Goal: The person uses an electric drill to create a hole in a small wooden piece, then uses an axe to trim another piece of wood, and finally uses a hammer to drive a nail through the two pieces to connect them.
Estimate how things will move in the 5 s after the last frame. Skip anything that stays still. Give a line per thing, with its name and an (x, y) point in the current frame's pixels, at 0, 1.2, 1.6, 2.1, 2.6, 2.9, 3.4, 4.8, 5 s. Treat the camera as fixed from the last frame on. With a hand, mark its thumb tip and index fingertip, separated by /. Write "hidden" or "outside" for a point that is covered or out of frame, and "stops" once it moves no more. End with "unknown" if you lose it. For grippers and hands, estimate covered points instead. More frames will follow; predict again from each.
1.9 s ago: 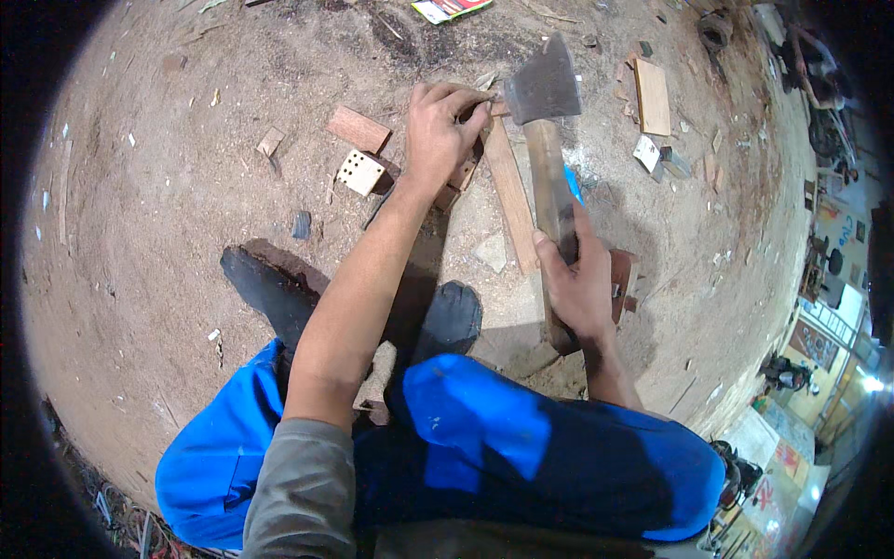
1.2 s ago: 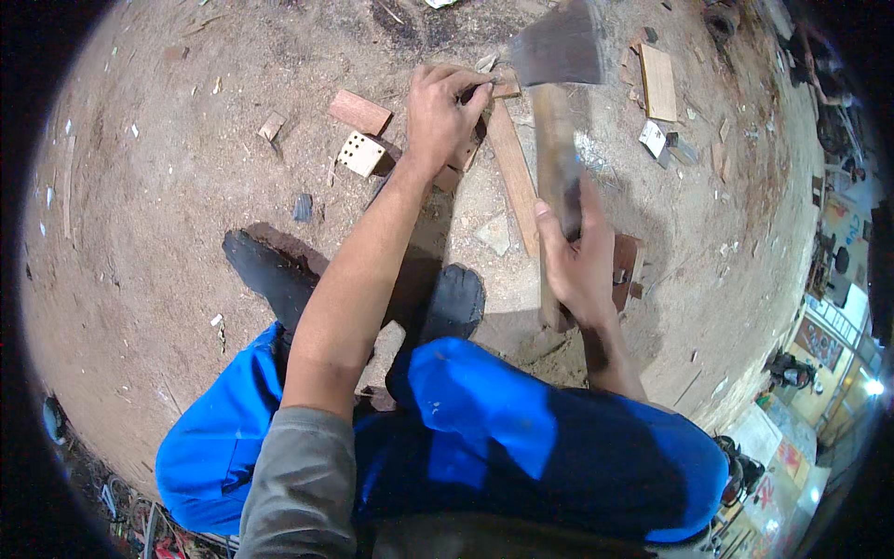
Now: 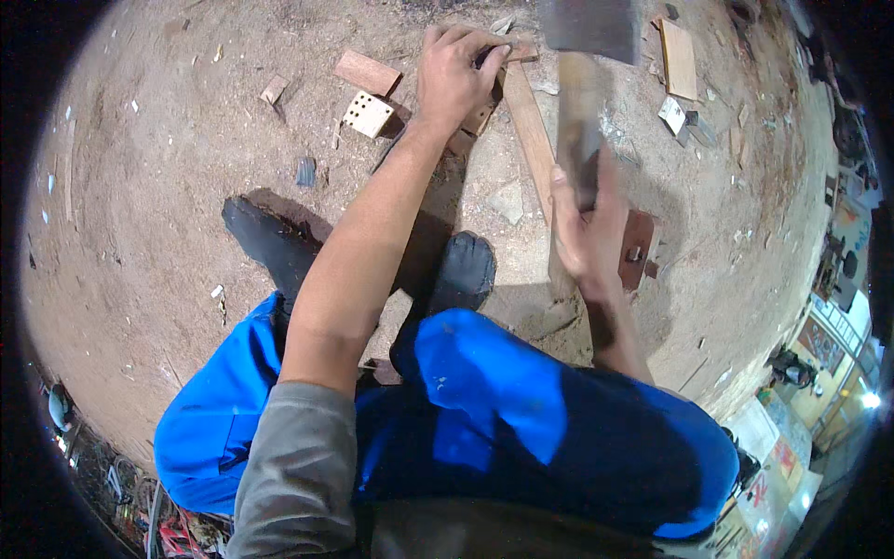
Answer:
axe with wooden handle: (580, 119) (581, 121) (559, 133) (563, 134) (574, 171) (572, 227) (584, 219) (557, 142) (575, 134)
wooden strip with nailed crosspiece: (528, 126) (530, 121) (526, 114) (526, 118) (534, 135) (531, 145) (532, 142) (528, 136) (531, 142)
left hand: (503, 48)/(499, 40) (499, 48)/(494, 42) (497, 49)/(491, 41) (499, 48)/(491, 43) (509, 69)/(494, 33) stops
right hand: (557, 174)/(593, 140) (555, 176)/(584, 140) (541, 185)/(571, 142) (553, 180)/(581, 140) (567, 234)/(582, 214) (550, 293)/(560, 272) (570, 265)/(579, 238) (549, 171)/(580, 149) (554, 170)/(573, 157)

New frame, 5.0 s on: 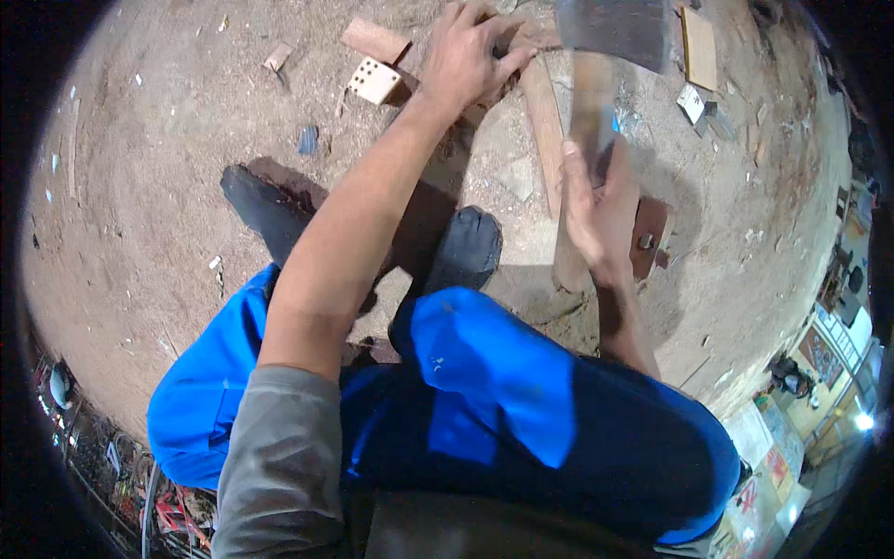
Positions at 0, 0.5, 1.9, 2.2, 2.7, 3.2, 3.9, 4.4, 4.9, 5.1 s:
axe with wooden handle: (591, 112) (583, 116) (574, 127) (624, 120) (603, 129) (570, 138) (635, 183) (618, 168) stops
wooden strip with nailed crosspiece: (545, 119) (544, 118) (540, 117) (545, 121) (548, 124) (539, 113) (573, 75) (604, 163) (579, 135) (571, 151)
left hand: (523, 49)/(514, 17) (527, 48)/(516, 18) (502, 52)/(500, 23) (501, 53)/(507, 22) (504, 55)/(512, 21) (504, 64)/(503, 13) (569, 57)/outside (621, 153)/(631, 59) (561, 152)/(570, 81) (519, 121)/(511, 82)
right hand: (567, 148)/(587, 136) (567, 146)/(595, 131) (558, 159)/(581, 147) (591, 157)/(610, 142) (572, 162)/(600, 148) (555, 174)/(587, 153) (622, 199)/(658, 174) (602, 191)/(592, 157) (570, 199)/(591, 158) (573, 205)/(610, 172)

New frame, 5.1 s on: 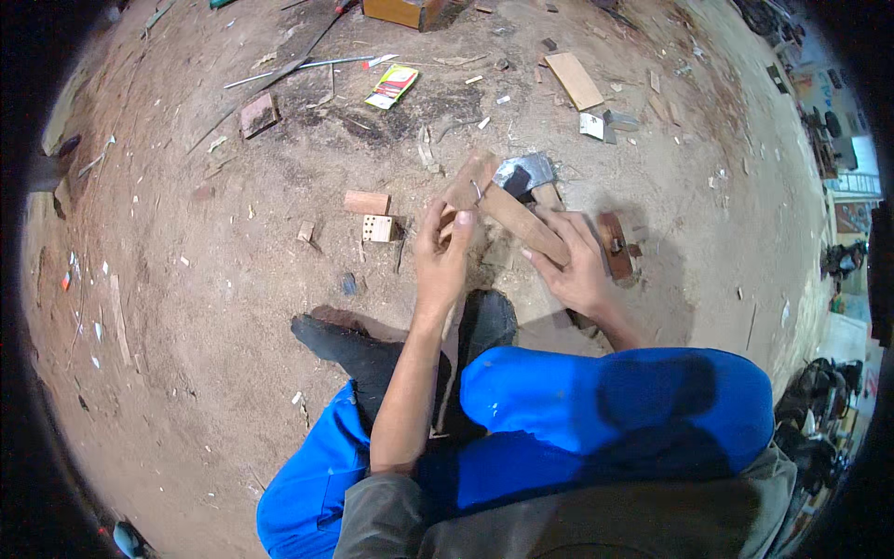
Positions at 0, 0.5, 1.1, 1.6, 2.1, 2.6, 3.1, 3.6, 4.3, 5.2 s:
wooden strip with nailed crosspiece: (513, 217) (487, 253) (490, 262) (492, 260) (492, 258) (491, 261) (486, 265) (489, 257) (494, 244) (493, 250)
left hand: (471, 216)/(459, 194) (463, 282)/(424, 192) (476, 293)/(417, 196) (474, 290)/(421, 194) (478, 288)/(416, 196) (479, 285)/(415, 195) (456, 283)/(426, 197) (474, 263)/(398, 194) (482, 257)/(440, 185) (377, 223)/(424, 178)
right hand: (534, 249)/(543, 214) (520, 297)/(518, 247) (519, 303)/(516, 250) (519, 300)/(517, 249) (517, 300)/(516, 248) (513, 304)/(512, 255) (512, 306)/(510, 254) (507, 295)/(512, 245) (517, 295)/(523, 243) (513, 296)/(520, 242)

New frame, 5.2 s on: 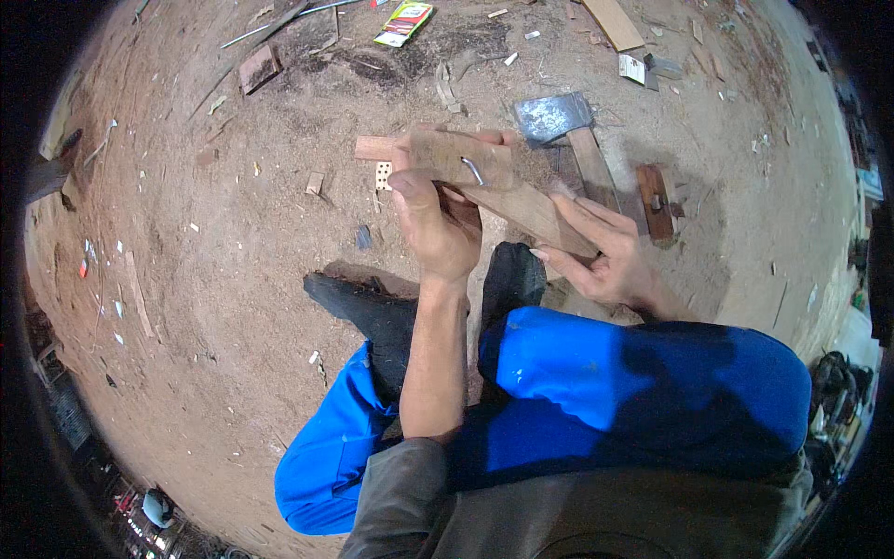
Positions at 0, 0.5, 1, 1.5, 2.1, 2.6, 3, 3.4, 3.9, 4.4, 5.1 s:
wooden strip with nailed crosspiece: (522, 204) (523, 216) (520, 237) (518, 195) (527, 180) (524, 173) (527, 176) (483, 172) (508, 155) (516, 140) (720, 150)
left hand: (378, 177)/(439, 119) (389, 144)/(453, 118) (438, 147)/(477, 144) (474, 199)/(444, 129) (489, 157)/(448, 109) (482, 162)/(443, 117) (472, 157)/(440, 115) (377, 151)/(364, 123) (257, 198)/(282, 134) (270, 192)/(291, 147) (294, 188)/(303, 168)
right hand: (545, 256)/(555, 195) (549, 260)/(554, 200) (549, 275)/(552, 218) (548, 249)/(554, 195) (539, 236)/(552, 186) (536, 231)/(556, 179) (537, 233)/(555, 183) (534, 250)/(525, 242) (525, 267)/(519, 257) (560, 218)/(563, 209) (586, 194)/(591, 168)

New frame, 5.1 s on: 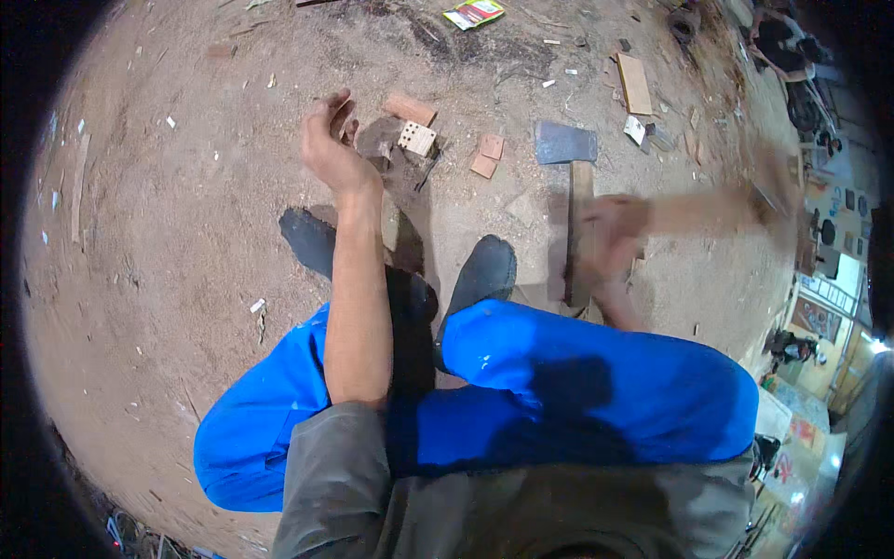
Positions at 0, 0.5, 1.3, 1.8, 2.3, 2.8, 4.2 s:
wooden strip with nailed crosspiece: (698, 212) (539, 177) (539, 147) (541, 150) (502, 158) (529, 138) (514, 164)
left hand: (318, 110)/(331, 96) (320, 105)/(336, 94) (327, 110)/(341, 98) (335, 106)/(349, 94) (492, 157)/(454, 73) (412, 112)/(435, 78) (456, 130)/(442, 89)
right hand: (578, 216)/(588, 195) (559, 210)/(565, 196) (555, 221)/(565, 216) (558, 221)/(568, 218) (541, 232)/(545, 222) (552, 227)/(555, 218) (553, 235)/(548, 252)

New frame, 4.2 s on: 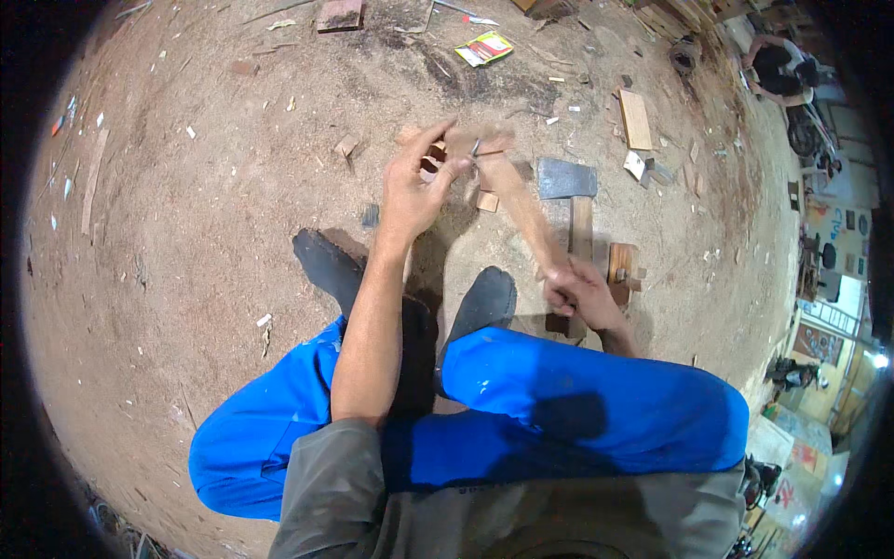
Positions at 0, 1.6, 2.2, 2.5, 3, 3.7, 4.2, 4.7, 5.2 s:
wooden strip with nailed crosspiece: (517, 198) (551, 180) (553, 183) (543, 187) (508, 218) (536, 197) (526, 203) (499, 221) (505, 215)
left hand: (464, 164)/(452, 124) (450, 151)/(417, 108) (419, 132)/(432, 117) (437, 138)/(460, 132) (500, 200)/(459, 115) (414, 133)/(434, 140) (428, 143)/(431, 114) (483, 208)/(466, 131) (489, 189)/(457, 116)
right hand: (552, 267)/(547, 283) (563, 257)/(555, 270) (568, 259)/(561, 270) (569, 257)/(562, 269) (546, 277)/(544, 290) (564, 261)/(557, 274) (551, 271)/(549, 283) (535, 290)/(538, 303) (535, 286)/(533, 285)

